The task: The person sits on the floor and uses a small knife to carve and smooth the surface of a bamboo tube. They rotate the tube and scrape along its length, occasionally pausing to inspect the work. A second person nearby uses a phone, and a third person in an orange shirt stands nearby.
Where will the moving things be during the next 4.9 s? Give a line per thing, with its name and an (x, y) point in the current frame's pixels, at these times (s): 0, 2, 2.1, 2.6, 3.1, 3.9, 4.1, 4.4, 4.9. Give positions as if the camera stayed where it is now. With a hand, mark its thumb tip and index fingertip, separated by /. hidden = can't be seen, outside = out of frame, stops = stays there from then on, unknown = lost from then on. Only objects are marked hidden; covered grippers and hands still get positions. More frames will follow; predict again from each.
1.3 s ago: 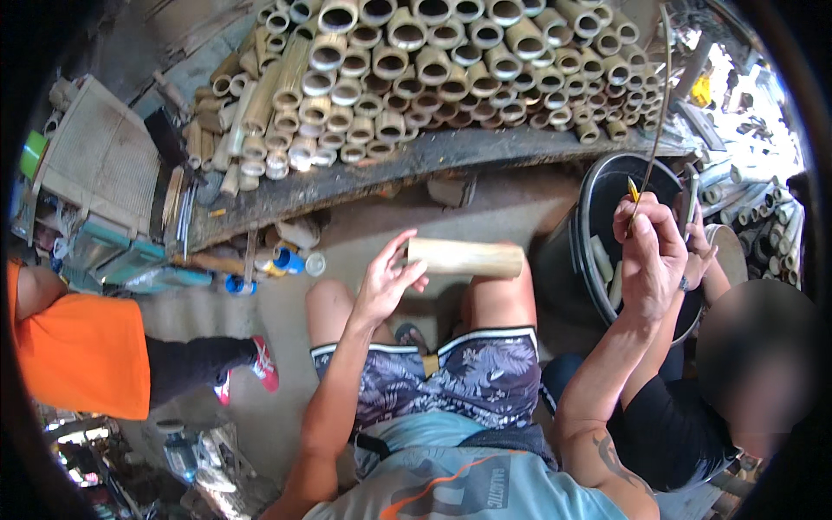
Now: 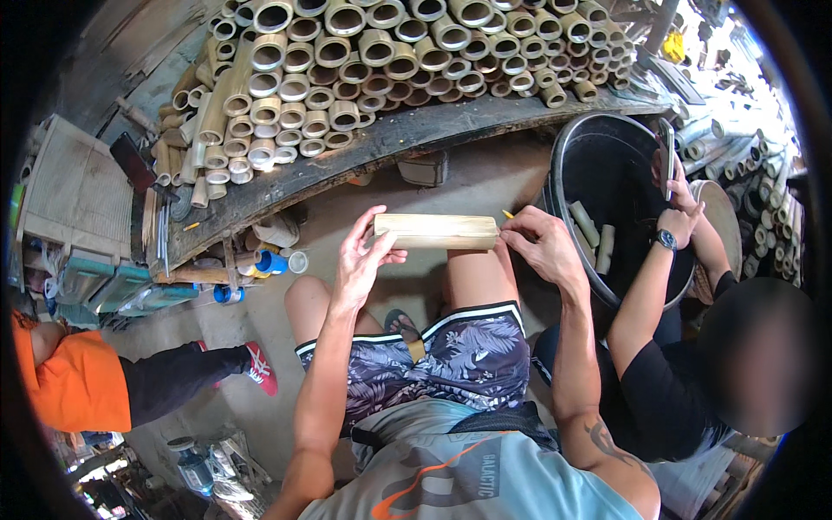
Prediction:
short yellow pencil: (511, 217) (522, 240) (521, 239) (519, 239) (429, 222) (436, 226) (470, 198) (489, 220) (488, 223)
thin bamboo stick: (474, 235) (475, 239) (476, 240) (476, 241) (513, 241) (511, 238) (472, 239) stops
right hand: (507, 234)/(509, 224) (503, 237)/(506, 228) (503, 238)/(506, 227) (504, 234)/(508, 224) (427, 228)/(425, 219) (433, 224)/(431, 222) (467, 207)/(459, 196) (485, 222)/(480, 220) (486, 226)/(478, 225)

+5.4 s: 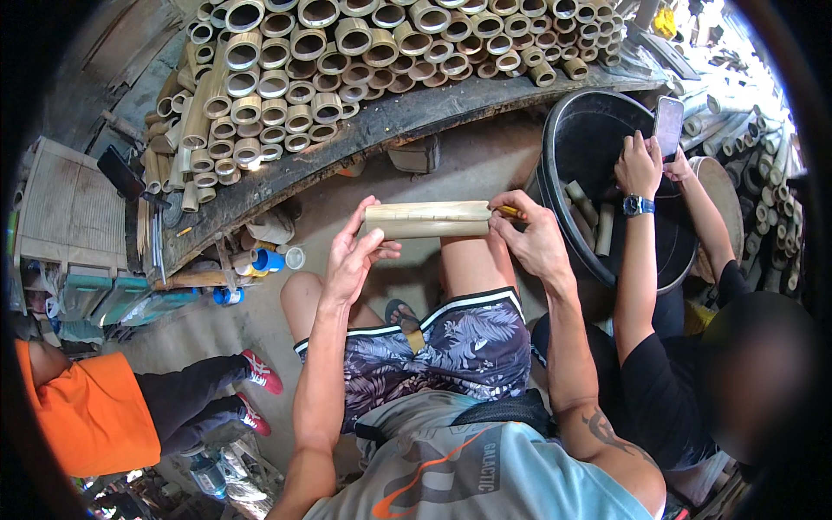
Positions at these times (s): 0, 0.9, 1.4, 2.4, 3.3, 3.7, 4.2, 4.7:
short bamboo tube: (426, 220) (427, 225) (430, 223) (427, 224) (407, 231) (429, 229) stops
short yellow pencil: (510, 212) (514, 218) (510, 223) (506, 223) (466, 208) (387, 317) hidden hidden
thin bamboo stick: (468, 220) (472, 227) (472, 230) (473, 235) (521, 228) (490, 229) stops
right hand: (495, 217)/(495, 204) (503, 224)/(503, 212) (500, 228)/(501, 213) (497, 230)/(497, 214) (447, 223)/(434, 202) (370, 339)/(370, 328) (389, 324)/(394, 322) (387, 322)/(391, 316)

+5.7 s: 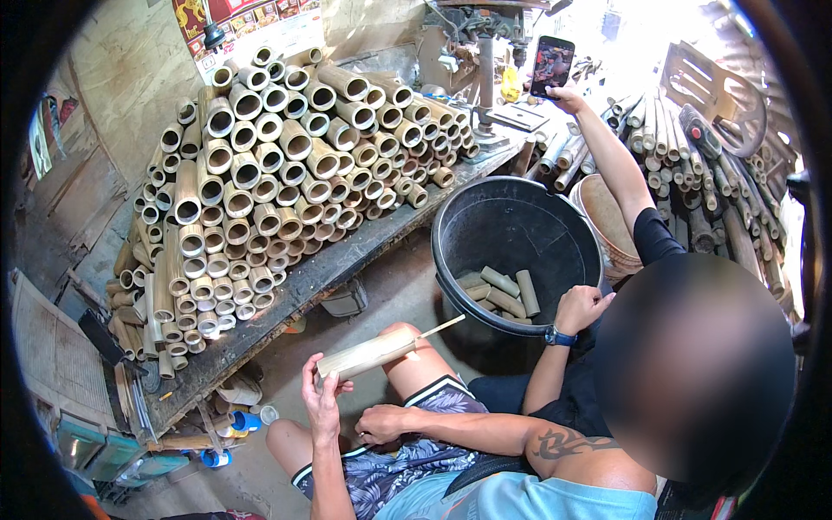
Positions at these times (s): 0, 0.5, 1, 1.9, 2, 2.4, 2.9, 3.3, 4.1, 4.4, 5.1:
short bamboo tube: (366, 354) (366, 352) (366, 354) (368, 353) (368, 353) (364, 353) (357, 356) (358, 361) (352, 365) stops
short yellow pencil: hidden hidden (390, 312) (424, 317) (424, 317) (361, 322) (364, 325) (366, 328) (360, 339) stops
thin bamboo stick: (413, 339) (412, 339) (402, 346) (402, 343) (403, 342) (457, 321) (450, 323) (440, 324) (432, 328) stops
right hand: (365, 440)/(365, 437) (364, 445)/(372, 440) (389, 313)/(381, 311) (419, 329)/(418, 320) (421, 321)/(418, 314) (356, 332)/(351, 324) (354, 334)/(348, 325) (358, 335)/(346, 323) (353, 349)/(341, 339) stops

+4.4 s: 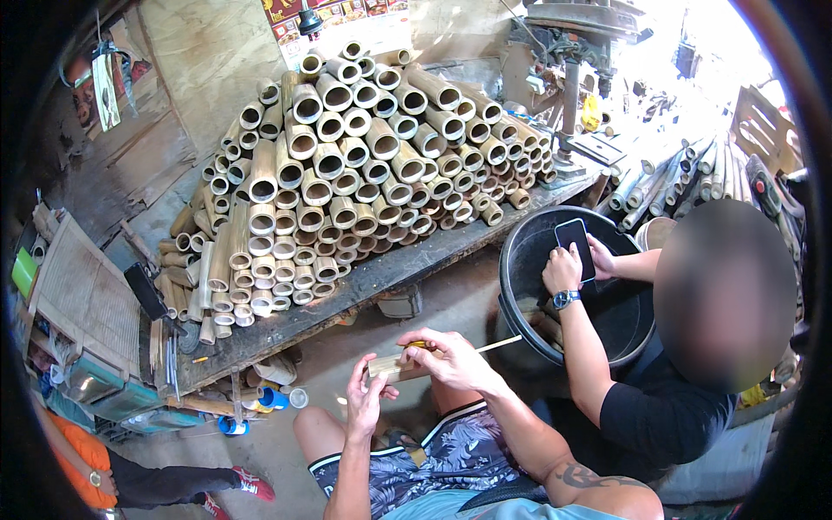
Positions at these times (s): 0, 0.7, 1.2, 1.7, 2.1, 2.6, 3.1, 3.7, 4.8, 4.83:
short bamboo tube: (400, 367) (399, 367) (400, 366) (413, 363) (397, 364) (401, 365) (417, 358) (417, 357) stops
short yellow pencil: (417, 344) (417, 344) (419, 342) (424, 318) (408, 341) (389, 368) (371, 393) (373, 386) (484, 325) (484, 326)
thin bamboo stick: (487, 347) (488, 348) (489, 347) (505, 344) (494, 346) (491, 346) (469, 350) (469, 350) (451, 353) (452, 354)
right hand: (410, 352)/(400, 341) (411, 352)/(401, 342) (411, 349)/(400, 339) (412, 327)/(405, 320) (403, 320)/(402, 312) (400, 335)/(390, 322) (358, 407)/(359, 401) (369, 400)/(360, 390) (469, 335)/(469, 318) (469, 337)/(469, 321)

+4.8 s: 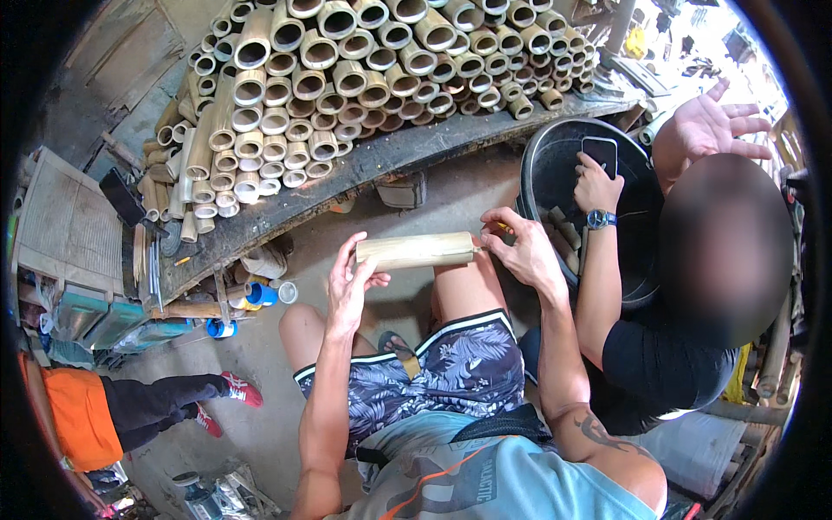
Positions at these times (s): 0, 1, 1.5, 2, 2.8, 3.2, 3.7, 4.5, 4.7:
short bamboo tube: (415, 251) (326, 251) (298, 292) (302, 289) (393, 253) (419, 260) stops
short yellow pencil: (503, 227) (469, 203) (410, 239) (415, 238) (491, 213) (484, 234) (497, 236) stops
thin bamboo stick: (462, 253) (381, 228) (323, 256) (330, 255) (444, 243) (453, 260) (459, 257) stops
left hand: (369, 259)/(363, 235) (306, 279)/(286, 259) (291, 316)/(273, 312) (293, 312)/(275, 306) (348, 275)/(337, 253) (381, 272)/(371, 248) (380, 265)/(371, 240) stops
right hand: (485, 237)/(486, 218) (453, 205)/(448, 193) (405, 244)/(399, 235) (408, 242)/(402, 233) (470, 216)/(471, 198) (469, 247)/(471, 225) (478, 250)/(480, 230) stops

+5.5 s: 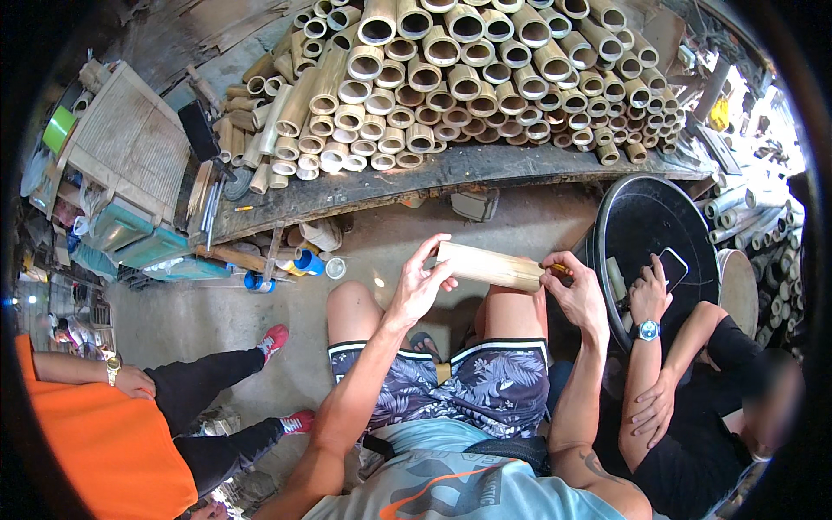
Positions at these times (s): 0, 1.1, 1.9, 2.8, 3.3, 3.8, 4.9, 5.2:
short bamboo tube: (490, 266) (481, 254) (392, 229) (452, 263) (477, 275) (483, 275) (484, 273) (477, 274)
short yellow pencil: (559, 269) (552, 255) (452, 215) (531, 254) (552, 274) (545, 253) (484, 264) (539, 247)
thin bamboo stick: (523, 276) (515, 261) hidden (490, 266) (516, 283) (522, 285) (547, 286) (515, 282)
left hand: (452, 263)/(448, 237) (439, 256)/(434, 230) (365, 239)/(354, 230) (407, 267)/(404, 247) (435, 270)/(433, 248) (442, 273)/(438, 246) (447, 271)/(445, 246) (434, 269)/(433, 244)
right hand: (546, 278)/(548, 266) (537, 260)/(539, 249) (435, 220)/(441, 206) (511, 265)/(515, 247) (538, 283)/(541, 265) (530, 252)/(526, 242) (481, 264)/(478, 263) (531, 248)/(526, 241)

